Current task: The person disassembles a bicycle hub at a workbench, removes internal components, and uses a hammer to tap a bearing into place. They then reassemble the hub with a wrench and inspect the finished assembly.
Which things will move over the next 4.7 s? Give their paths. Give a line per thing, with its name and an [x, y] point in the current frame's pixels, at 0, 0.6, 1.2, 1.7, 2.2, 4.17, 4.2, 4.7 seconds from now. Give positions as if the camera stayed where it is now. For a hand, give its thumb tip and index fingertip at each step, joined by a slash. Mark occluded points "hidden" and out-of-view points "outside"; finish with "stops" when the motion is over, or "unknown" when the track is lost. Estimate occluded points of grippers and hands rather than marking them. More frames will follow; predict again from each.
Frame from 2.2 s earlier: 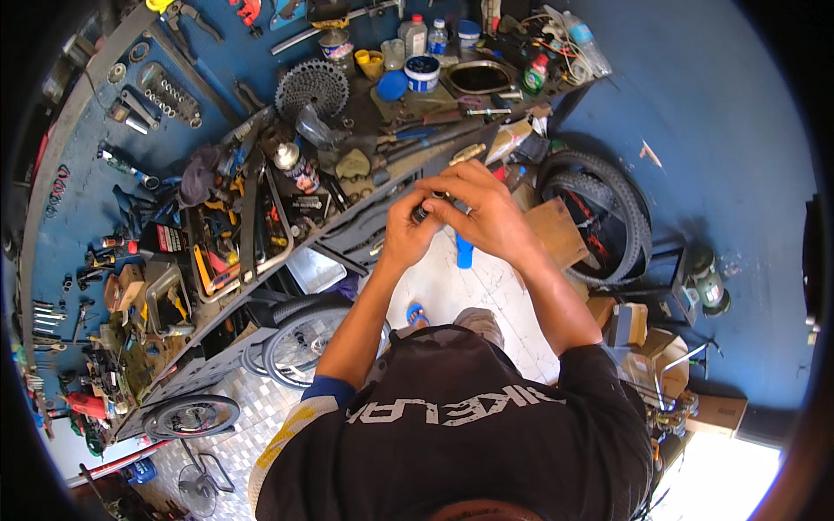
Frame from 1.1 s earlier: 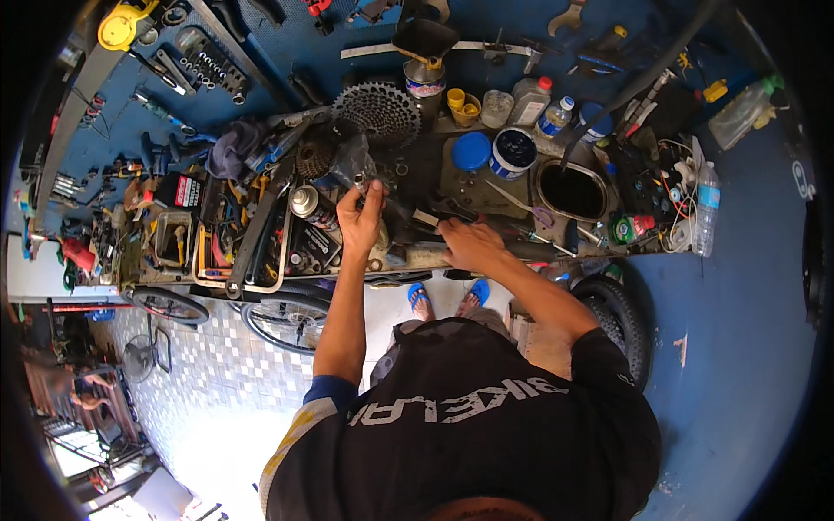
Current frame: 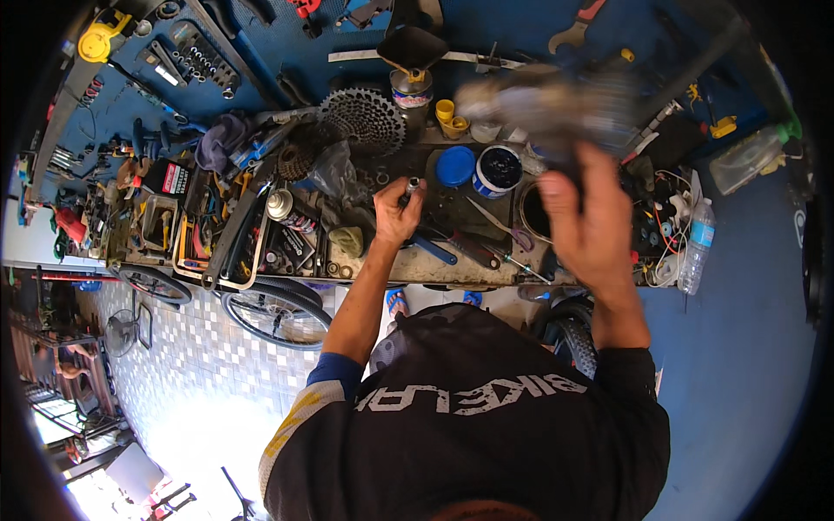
black-handled hammer: [555, 130] [501, 168] [519, 165] [543, 162] [486, 235] [515, 248] stops
black hub axle with silver end: [410, 189] [426, 183] [416, 197] [414, 201] [408, 201] [431, 196] stops
left hand: [422, 184]/[418, 190] [437, 178]/[428, 184] [426, 197]/[415, 205] [424, 198]/[416, 204] [419, 204]/[412, 207] [382, 156]/[380, 156] [381, 155]/[379, 155] [417, 181]/[416, 191]
right hand: [538, 179]/[552, 141] [497, 210]/[512, 177] [518, 204]/[528, 172] [531, 200]/[544, 170] [496, 247]/[499, 223] [433, 196]/[430, 207] [434, 197]/[431, 208] [427, 201]/[432, 197]

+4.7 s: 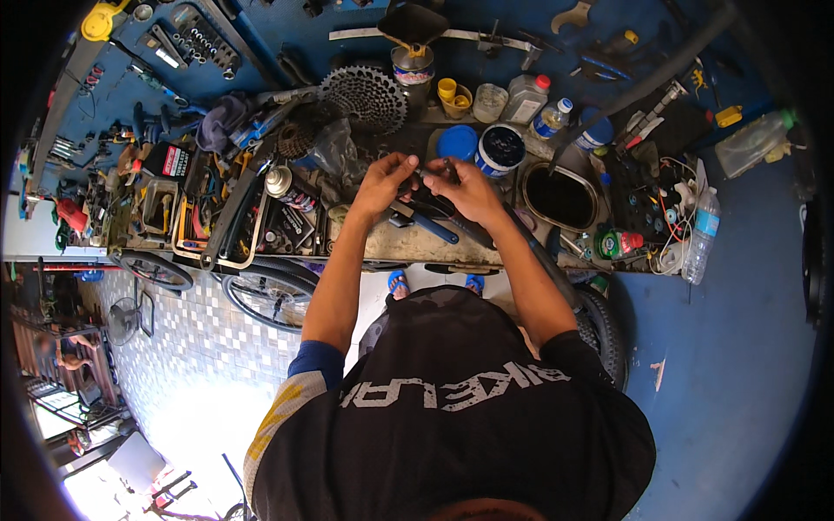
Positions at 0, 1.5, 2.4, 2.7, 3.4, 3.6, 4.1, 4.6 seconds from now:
black hub axle with silver end: [425, 173] [395, 194] [388, 213] [385, 220] [441, 219] [457, 219] [496, 219] [489, 228]
left hand: [416, 158]/[416, 169] [416, 203]/[406, 204] [438, 234]/[436, 234] [399, 227]/[396, 238] [370, 228]/[362, 221] [397, 224]/[389, 217] [354, 181]/[387, 191] [399, 147]/[393, 141]
right hand: [427, 178]/[432, 175] [453, 248]/[453, 238] [424, 209]/[439, 221] [390, 199]/[404, 215] [359, 220]/[365, 207] [387, 208]/[401, 208] [506, 226]/[499, 219] [499, 237]/[495, 228]

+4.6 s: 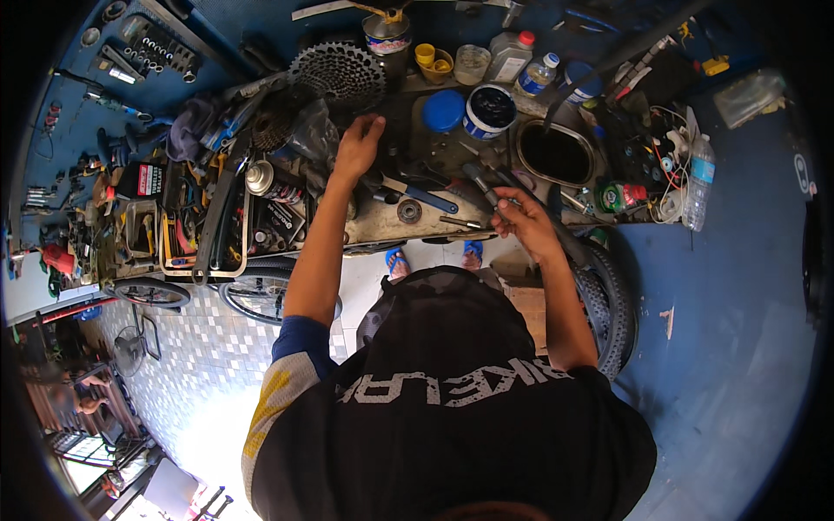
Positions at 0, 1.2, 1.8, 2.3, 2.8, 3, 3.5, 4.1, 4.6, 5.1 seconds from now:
black hub axle with silver end: [487, 193] [475, 216] [453, 223] stops
dark greasy rag: [354, 175] [354, 175] [343, 189] [298, 200] [309, 206] [304, 212] [296, 209] [314, 209] [295, 213] [311, 205]
small silver spacer sleeve: hidden hidden hidden hidden [376, 144] [340, 176] hidden hidden [332, 185] [337, 178]
left hand: [382, 120]/[374, 116] [352, 162]/[346, 148] [354, 202]/[333, 195] [301, 212]/[297, 189] [308, 202]/[312, 191] [313, 201]/[319, 189] [326, 193]/[325, 183] [331, 191]/[337, 181] [323, 191]/[333, 173] [337, 192]/[339, 179]
right hand: [500, 202]/[494, 192] [484, 223]/[487, 211] [396, 151]/[399, 142] [380, 153]/[381, 146] [379, 151]/[373, 132] [350, 183]/[337, 151] [342, 193]/[331, 174] [353, 195]/[343, 179] [332, 201]/[330, 182] [352, 193]/[335, 179]

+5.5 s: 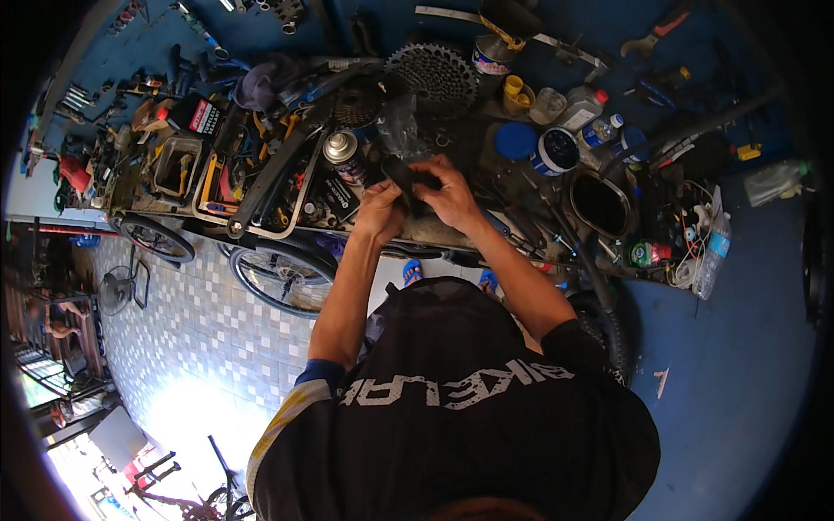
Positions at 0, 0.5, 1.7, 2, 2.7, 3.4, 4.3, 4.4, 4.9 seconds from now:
dark greasy rag: [401, 178] [396, 185] [403, 192] [395, 194] [395, 196] [396, 196] [403, 193] [406, 191] [371, 203]
small silver spacer sleeve: [419, 170] [423, 166] [417, 180] [415, 184] [421, 192] [443, 180] [388, 215] [409, 207] [504, 172]
left hand: [399, 180]/[409, 175] [381, 180]/[393, 168] [389, 192]/[397, 190] [376, 193]/[385, 184] [402, 209]/[407, 199] [381, 198]/[383, 184] [410, 204]/[414, 192] [411, 206]/[418, 197] [335, 200]/[341, 195]
right hand: [410, 190]/[408, 168] [434, 165]/[415, 166] [406, 208]/[406, 191] [417, 193]/[419, 185] [426, 199]/[423, 184] [437, 183]/[437, 170] [426, 183]/[424, 186] [425, 190]/[428, 187] [499, 172]/[508, 165]

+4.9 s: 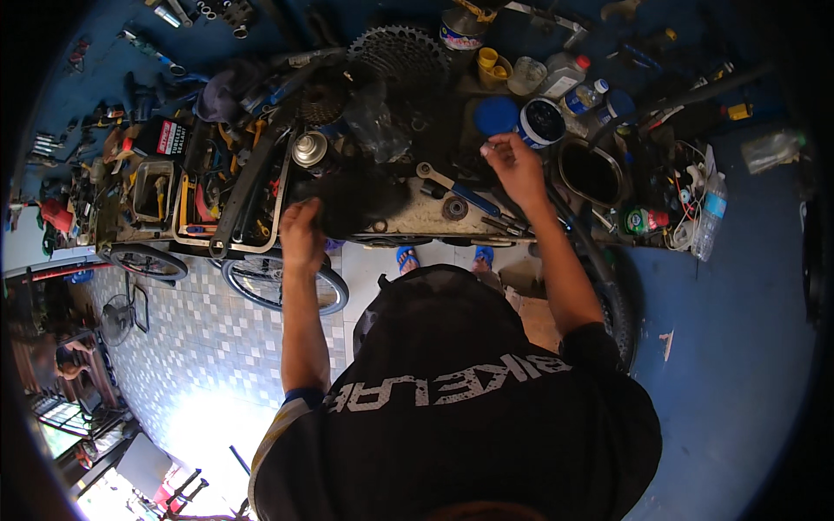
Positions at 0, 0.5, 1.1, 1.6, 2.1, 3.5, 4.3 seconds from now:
round dark freehub body: [455, 207] [455, 207] [453, 207] [423, 187] [396, 179] [394, 176] [418, 172]
left hand: [313, 202]/[319, 196] [327, 216]/[322, 202] [455, 224]/[448, 185] [434, 204]/[430, 173] [406, 185]/[392, 170] [391, 167]/[400, 162] [437, 179]/[429, 155]
right hand: [482, 151]/[491, 142] [509, 167]/[512, 153] [507, 170]/[507, 148] [490, 195]/[495, 170] [478, 173]/[479, 152] [539, 220]/[538, 212] [501, 218]/[505, 209]

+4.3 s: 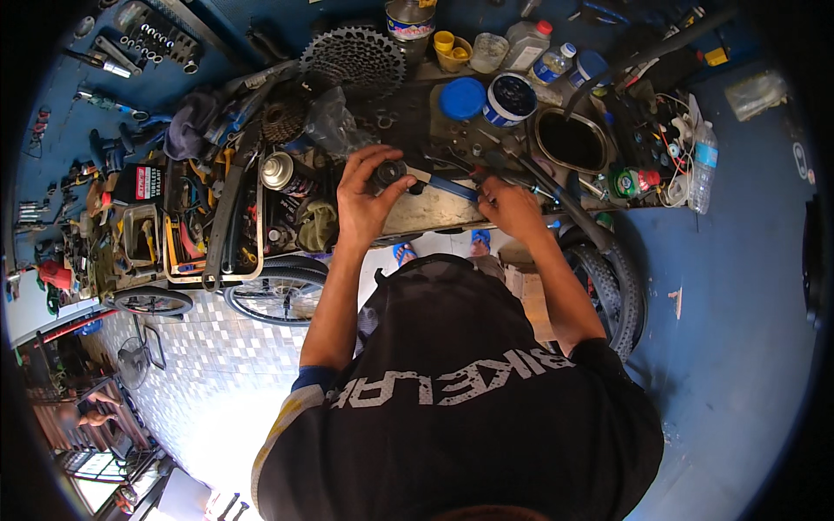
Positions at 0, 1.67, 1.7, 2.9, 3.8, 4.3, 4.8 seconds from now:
black-handled hammer: [543, 180] [543, 180] [543, 180] [544, 178] [666, 155] [548, 127] [501, 144]
round dark freehub body: [388, 173] [401, 184] [402, 182] hidden hidden hidden [406, 168]
thin metal punch rod: hidden [411, 181] [411, 179] [406, 155] [414, 147] [420, 143] hidden
left hand: [409, 177]/[397, 154] [427, 177]/[413, 159] [428, 176]/[415, 159] [418, 145]/[402, 161] [423, 134]/[410, 150] [433, 125]/[424, 142] [398, 122]/[404, 150]
right hand: [485, 202]/[488, 193] [422, 191]/[413, 170] [422, 190]/[414, 169] [530, 176]/[536, 159] [595, 186]/[601, 157] [526, 160]/[540, 140] [490, 174]/[499, 156]

